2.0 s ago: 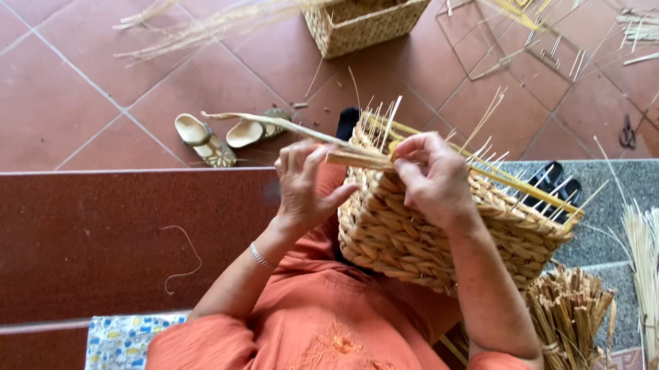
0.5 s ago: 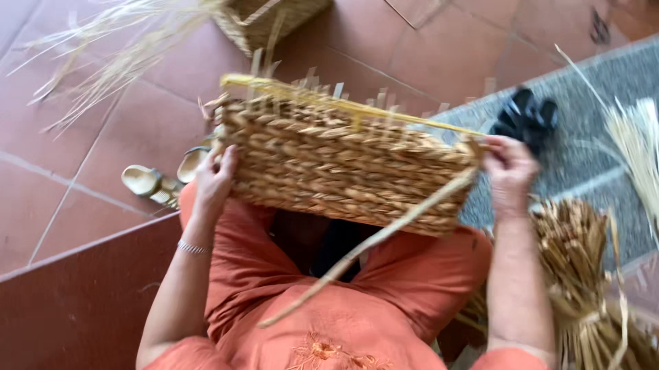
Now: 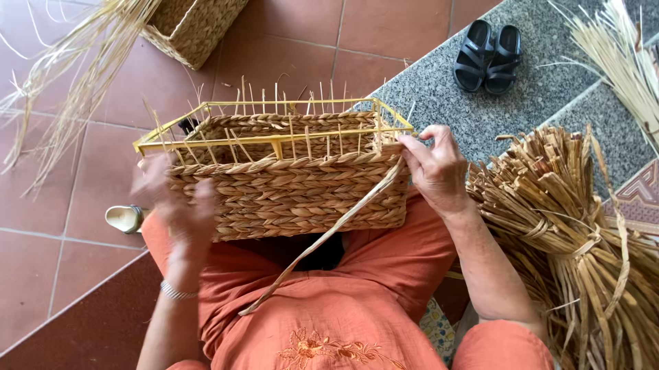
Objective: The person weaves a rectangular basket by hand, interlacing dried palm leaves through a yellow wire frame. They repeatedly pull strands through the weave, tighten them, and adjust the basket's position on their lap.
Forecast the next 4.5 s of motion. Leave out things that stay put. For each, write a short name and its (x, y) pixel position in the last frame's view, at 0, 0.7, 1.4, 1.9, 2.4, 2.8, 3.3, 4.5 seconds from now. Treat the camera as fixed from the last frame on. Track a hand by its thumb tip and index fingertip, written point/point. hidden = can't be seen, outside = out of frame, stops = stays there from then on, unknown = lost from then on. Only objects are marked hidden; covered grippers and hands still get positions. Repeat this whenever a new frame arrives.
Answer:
woven basket with yellow wire frame: (283, 175) (285, 180) (291, 167) (291, 171) (295, 171) (306, 171) (308, 169) (302, 167)
tied bundle of dried brown leaves: (571, 242) (571, 242) (571, 242) (593, 257) (613, 245) (594, 250) (569, 249) (564, 248)
dried leaf strand: (324, 236) (319, 255) (376, 218) stops
left hand: (200, 186)/(172, 170) (399, 185)/(404, 174) (373, 154)/(376, 150) (375, 158)/(379, 151) (374, 157)/(377, 150) (378, 157)/(382, 148) (377, 156)/(380, 151) (370, 160)/(376, 149)
right hand: (401, 150)/(402, 138) (400, 150)/(403, 146) (454, 149)/(452, 152) (513, 173)/(506, 181) (461, 151)/(461, 159) (544, 199)/(548, 199) (558, 227)/(560, 227) (558, 236)/(571, 234)

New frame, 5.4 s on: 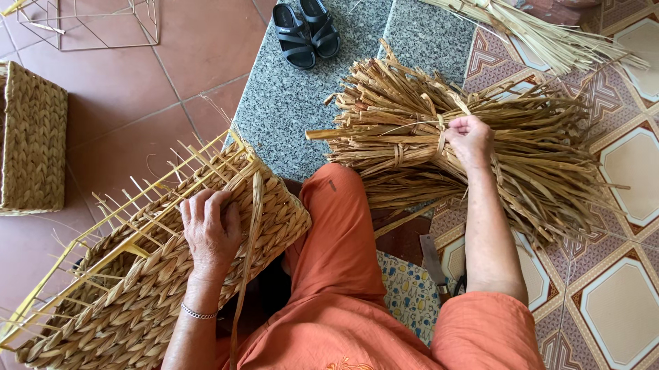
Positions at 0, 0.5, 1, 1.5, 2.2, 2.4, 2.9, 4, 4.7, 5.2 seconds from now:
tied bundle of dried brown leaves: (453, 142) (453, 141) (451, 140) (448, 139) (447, 143) (448, 142) (441, 143) (441, 143) (435, 143) (455, 143)
dried leaf strand: (358, 132) (358, 132) (358, 132) (358, 132) (358, 132) (358, 132) (358, 132) (362, 141) (322, 152) (250, 168)
left hand: (232, 204)/(226, 193) (232, 204)/(226, 193) (227, 201)/(221, 192) (226, 204)/(222, 194) (226, 203)/(221, 193) (226, 205)/(220, 194) (227, 203)/(221, 192) (263, 206)/(228, 180) (266, 182)/(274, 170) (55, 225)/(84, 219)
right hand: (449, 130)/(453, 122) (448, 128)/(453, 119) (458, 107)/(458, 108) (456, 126)/(454, 128) (437, 132)/(447, 136) (443, 133)/(446, 135) (419, 179)/(426, 189) (299, 158)/(301, 154) (360, 146)/(359, 117) (430, 134)/(431, 101)

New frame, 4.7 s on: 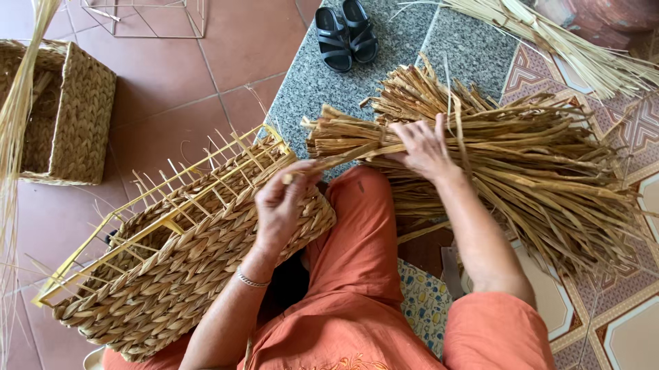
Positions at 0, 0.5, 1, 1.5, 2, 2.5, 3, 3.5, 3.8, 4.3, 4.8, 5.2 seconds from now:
woven basket with yellow wire frame: (194, 242) (194, 242) (194, 242) (194, 242) (178, 264) (174, 268) (178, 266) (177, 269) (174, 269) (182, 265) (184, 259) (183, 259)
tied bundle of dried brown leaves: (468, 156) (489, 158) (463, 152) (351, 221) stops
dried leaf strand: (266, 258) (266, 258) (266, 258) (266, 258) (266, 258) (266, 258) (263, 295) (186, 279) (134, 181) (131, 283) (173, 293) (156, 305)
dried leaf strand: (360, 152) (291, 160) (71, 294) outside (149, 283) (166, 275) (177, 266) (165, 287) (177, 311) (244, 269) (258, 233) (136, 274)
left hand: (301, 176)/(310, 166) (102, 194)/(128, 191) (79, 252)/(88, 250) (100, 227)/(92, 222) (212, 209)/(208, 201) (255, 197)/(247, 191) (260, 245)/(268, 227) (236, 195)/(215, 166) (239, 199)/(241, 198) (186, 232)/(187, 227) (231, 258)/(232, 240) (199, 234)/(203, 226)
right hand: (389, 151)/(392, 123) (462, 147)/(468, 114) (437, 161)/(442, 134) (290, 246)/(277, 231) (262, 179)/(255, 163) (268, 192)/(270, 190) (257, 174)/(250, 165) (252, 190)/(242, 185) (248, 186)/(240, 183) (245, 193)/(249, 189) (238, 189)/(231, 192) (246, 197)/(237, 194)

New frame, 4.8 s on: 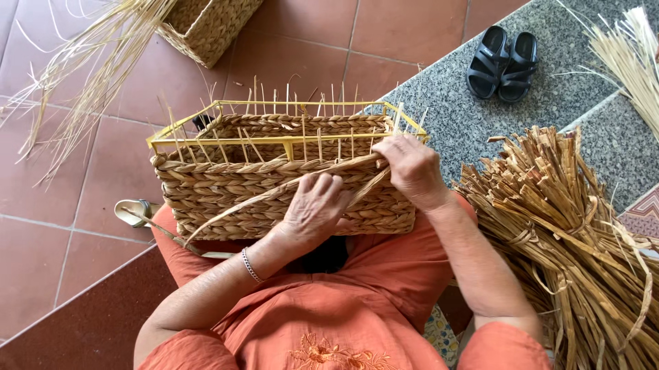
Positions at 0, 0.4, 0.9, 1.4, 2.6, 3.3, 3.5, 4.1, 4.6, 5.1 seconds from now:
dried leaf strand: (268, 195) (251, 196) (250, 222) hidden (313, 218) (313, 224) (337, 202) (271, 101) (268, 137) (234, 191)
dried leaf strand: (360, 192) (251, 161) (275, 177) (273, 177) (234, 200) (217, 205) (231, 184) (235, 190) (242, 225) (337, 187)
left hand: (332, 199)/(346, 185) (328, 163)/(335, 158) (370, 148)/(369, 140) (377, 150)/(366, 155) (316, 159)/(313, 156) (313, 171)/(301, 174) (327, 200)/(320, 179) (340, 149)/(350, 135) (366, 174)/(366, 171) (306, 174)/(304, 170)
right hand: (383, 146)/(377, 145) (386, 157)/(383, 150) (393, 154)/(390, 146) (392, 156)/(389, 148) (375, 156)/(377, 150) (375, 142)/(385, 147) (374, 139)/(384, 142) (372, 152)/(367, 145) (367, 151)/(363, 147) (361, 145)/(369, 149)

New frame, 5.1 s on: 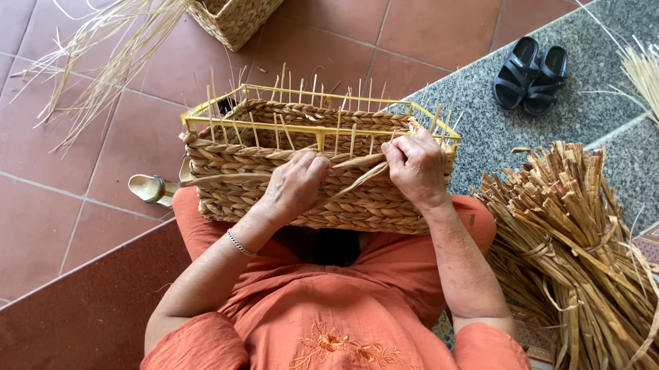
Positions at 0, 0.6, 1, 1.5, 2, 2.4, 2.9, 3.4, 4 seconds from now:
dried leaf strand: (252, 178) (243, 182) (266, 194) (294, 208) (320, 221) (339, 177) (277, 68) (333, 119) (232, 159)
dried leaf strand: (355, 185) (302, 192) (267, 197) (256, 150) (200, 200) (213, 158) (217, 165) (222, 165) (291, 195)
left hand: (326, 169)/(325, 165) (307, 152)/(321, 149) (376, 154)/(368, 152) (373, 169)/(377, 164) (317, 162)/(310, 163) (319, 189)/(318, 176) (355, 141)/(350, 139) (355, 151)/(352, 150) (298, 152)/(305, 148)
right hand: (385, 146)/(392, 151) (379, 162)/(376, 149) (389, 153)/(385, 148) (377, 148)/(375, 140) (375, 144)/(379, 147) (362, 145)/(354, 140) (371, 147)/(370, 143) (371, 140)/(368, 138) (360, 147)/(365, 146)

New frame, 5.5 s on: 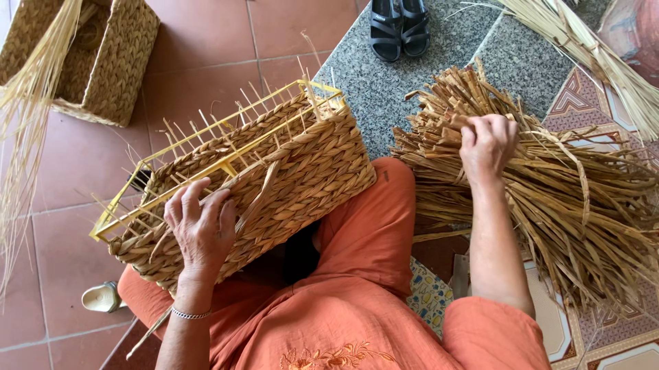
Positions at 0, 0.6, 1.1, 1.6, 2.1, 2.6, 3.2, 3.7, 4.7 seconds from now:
woven basket with yellow wire frame: (242, 190) (240, 185) (237, 185) (236, 184) (232, 186) (227, 191) (214, 193) (215, 193) (223, 196)
tied bundle of dried brown leaves: (510, 175) (511, 169) (509, 170) (486, 157) stops
dried leaf strand: (165, 236) (167, 236) (163, 237) (174, 224) (167, 224) (160, 223) (132, 253) (133, 254) hidden
dried leaf strand: (247, 216) (247, 216) (247, 216) (247, 216) (247, 216) (197, 271) (177, 297) (183, 294) (124, 284)
dried leaf strand: hidden hidden (473, 151) (352, 162) (247, 204) outside (133, 254) (139, 248) (128, 255)
left hand: (230, 202)/(224, 190) (230, 203)/(223, 190) (226, 201)/(219, 189) (263, 197)/(257, 185) (164, 215)/(183, 208) outside (214, 177)/(207, 176) (253, 172)/(242, 173) (226, 196)/(224, 183)
right hand: (468, 121)/(471, 122) (466, 113)/(462, 113) (480, 156)/(486, 149) (370, 166)/(368, 167) (308, 204)/(306, 197) (255, 167)/(249, 151) (241, 172)/(236, 162) (249, 172)/(251, 169) (245, 166)/(242, 164)

